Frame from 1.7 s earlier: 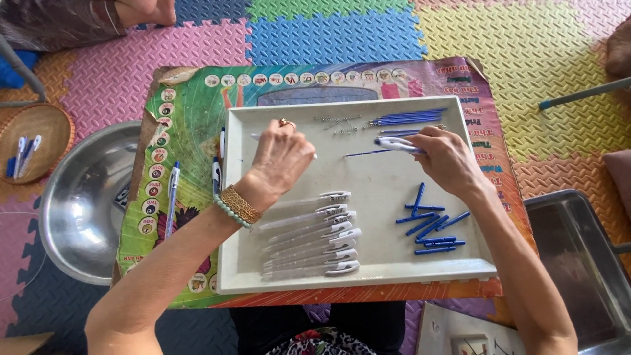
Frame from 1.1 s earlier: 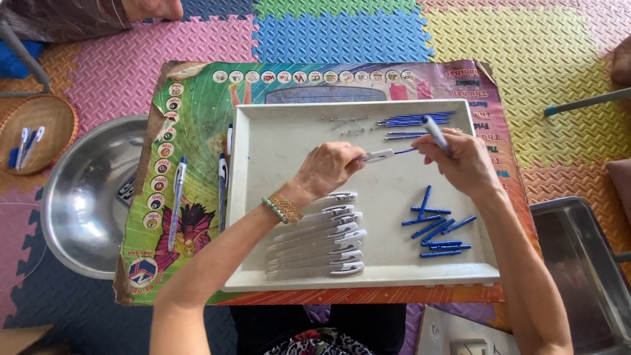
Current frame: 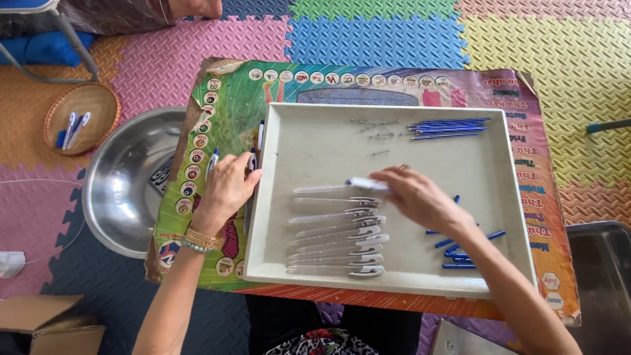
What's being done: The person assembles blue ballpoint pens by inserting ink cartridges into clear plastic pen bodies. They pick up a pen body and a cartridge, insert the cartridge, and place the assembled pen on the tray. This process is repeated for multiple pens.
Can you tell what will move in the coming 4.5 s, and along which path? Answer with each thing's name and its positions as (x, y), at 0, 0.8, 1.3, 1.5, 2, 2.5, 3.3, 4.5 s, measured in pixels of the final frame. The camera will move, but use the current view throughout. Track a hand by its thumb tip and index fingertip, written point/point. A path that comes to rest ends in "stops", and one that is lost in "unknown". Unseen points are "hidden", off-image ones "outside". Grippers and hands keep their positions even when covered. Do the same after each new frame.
blue and white ballpoint pen: (377, 186) (473, 177) (451, 192) (450, 192) (447, 195) (423, 229) (419, 217) (434, 149)
clear ballpoint pen with white clip: (250, 185) (320, 159) (376, 186) (376, 187) (373, 189) (370, 192) (366, 202) (400, 164)
left hand: (259, 173)/(251, 158) (318, 156)/(320, 133) (376, 191)/(382, 165) (377, 194)/(382, 166) (378, 197)/(381, 167) (374, 199)/(376, 172) (360, 210)/(378, 190) (380, 166)/(386, 171)
right hand: (385, 194)/(372, 178) (432, 159)/(411, 181) (386, 181)/(392, 174) (385, 181)/(392, 174) (386, 182)/(393, 180) (376, 199)/(379, 200) (396, 195)/(396, 194) (414, 156)/(394, 160)

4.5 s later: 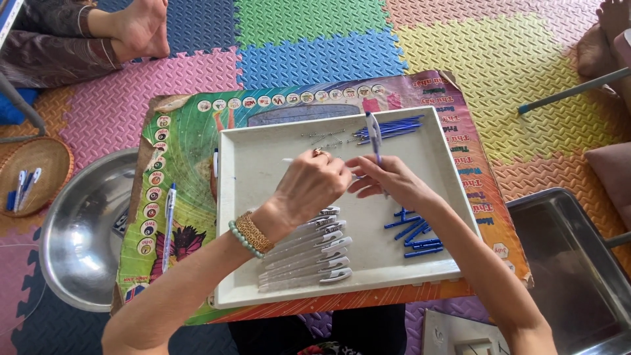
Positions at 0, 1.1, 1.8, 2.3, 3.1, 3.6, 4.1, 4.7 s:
blue and white ballpoint pen: (377, 150) (424, 128) (413, 225) (417, 142) (390, 180) (387, 188) (386, 185) (391, 183)
clear ballpoint pen with white clip: (320, 168) (287, 195) (266, 206) stops
clear ballpoint pen with white clip: (216, 171) (216, 171) (216, 171) (194, 169) (318, 200) (315, 205) (317, 208) (320, 210)
left hand: (332, 174)/(338, 177) (289, 200)/(298, 194) (205, 191)/(195, 173) (201, 171)/(198, 164) (317, 196)/(327, 170) (318, 202)/(331, 181) (320, 207)/(332, 186) (326, 210)/(333, 184)
right hand: (359, 159)/(345, 166) (425, 132)/(422, 116) (420, 227)/(399, 213) (392, 143)/(373, 165) (338, 185)/(343, 178) (335, 191)/(339, 184) stops

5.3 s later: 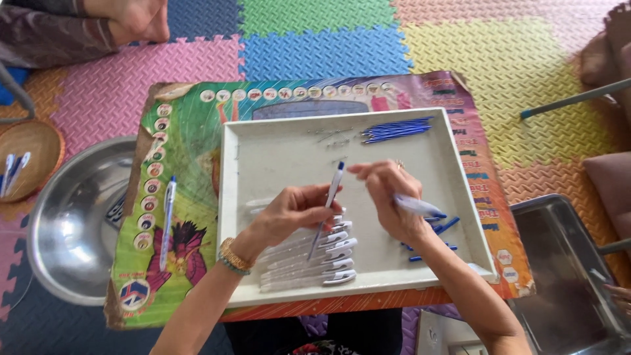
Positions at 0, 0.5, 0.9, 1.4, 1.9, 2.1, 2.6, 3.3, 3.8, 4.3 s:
blue and white ballpoint pen: (410, 203) (377, 201) (460, 175) (390, 150) (397, 144) (379, 156) (391, 140) (393, 239) (397, 171) (386, 146)
clear ballpoint pen with white clip: (326, 210) (331, 211) (314, 209) (334, 176) (307, 155) (311, 151) (285, 154) (289, 170) stops
thin blue ink cartridge: hidden hidden hidden hidden (363, 174) (359, 169) (388, 143) (402, 141) (402, 141) hidden
short blue pen plunger: hidden (401, 194) (445, 190) (401, 204) (401, 204) (401, 204) (401, 204) (387, 224) (390, 217) (390, 217)
left hand: (331, 212)/(341, 187) (333, 220)/(347, 193) (327, 214)/(343, 194) (342, 182)/(348, 180) (309, 166)/(317, 167) (315, 161)/(322, 163) (288, 161)/(294, 158) (258, 169)/(251, 146) (302, 146)/(314, 141) (198, 196)/(186, 174)
right hand: (366, 176)/(360, 178) (365, 186)/(365, 199) (446, 177)/(442, 204) (367, 160)/(354, 176) (381, 169)/(367, 158) (367, 178)/(361, 168) (410, 146)/(402, 138) (399, 238)/(391, 237) (398, 181)/(394, 176) (392, 153)/(386, 142)

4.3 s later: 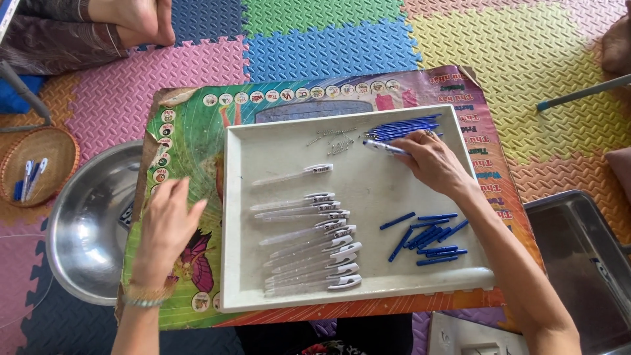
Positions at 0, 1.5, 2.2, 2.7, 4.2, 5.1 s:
blue and white ballpoint pen: (392, 149) (402, 177) (373, 247) (403, 191) (419, 135) (397, 165)
clear ballpoint pen with white clip: hidden (331, 200) (327, 206) (325, 218) (285, 145) (295, 177)
thin blue ink cartridge: hidden hidden hidden hidden (371, 153) (404, 140)
left hand: (202, 203)/(191, 181) (335, 199)/(341, 172) (338, 200)/(343, 173) (334, 216)/(349, 200) (298, 146)/(307, 150) (312, 191)/(314, 173)
right hand: (398, 155)/(392, 144) (346, 183)/(351, 178) (334, 206)/(334, 212) (363, 181)/(353, 181) (393, 150)/(388, 153) (411, 165)/(401, 160)

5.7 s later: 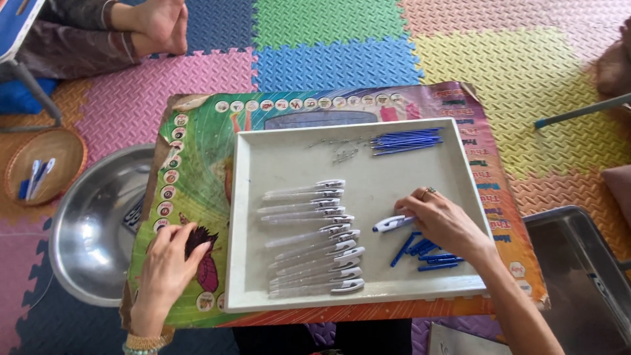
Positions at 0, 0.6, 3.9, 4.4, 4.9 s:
blue and white ballpoint pen: (400, 222) (405, 204) (364, 207) (386, 214) (440, 207)
left hand: (206, 246)/(192, 224) (273, 218)/(263, 188) unknown
right hand: (409, 213)/(398, 209) (383, 173)/(370, 168) (349, 191)/(346, 179) (363, 190)/(357, 175) (403, 176)/(397, 156)

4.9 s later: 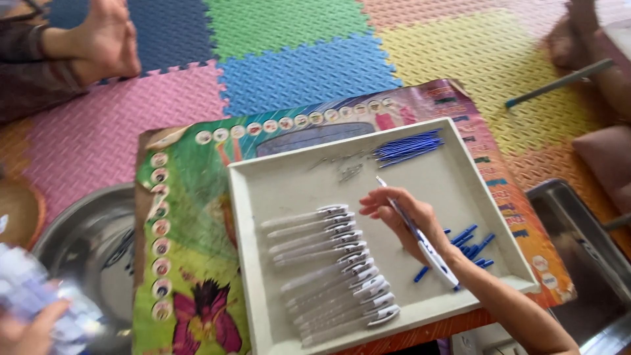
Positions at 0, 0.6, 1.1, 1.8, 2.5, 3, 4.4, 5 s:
blue and white ballpoint pen: (419, 235) (419, 224) (380, 232) (395, 206) (384, 215) (373, 266) (384, 233) (371, 273)
bunch of blue and white pens: hidden (228, 223) (195, 253) (186, 292) stops
blue and white ballpoint pen: hidden hidden hidden (303, 228) (323, 240) (321, 243) stops
right hand: (378, 212)/(368, 193) (386, 201)/(375, 182) (348, 217)/(339, 198) (353, 208)/(339, 196) (336, 227)/(334, 219) (329, 243)/(327, 240) (336, 237)/(337, 231) (330, 247)/(331, 245)

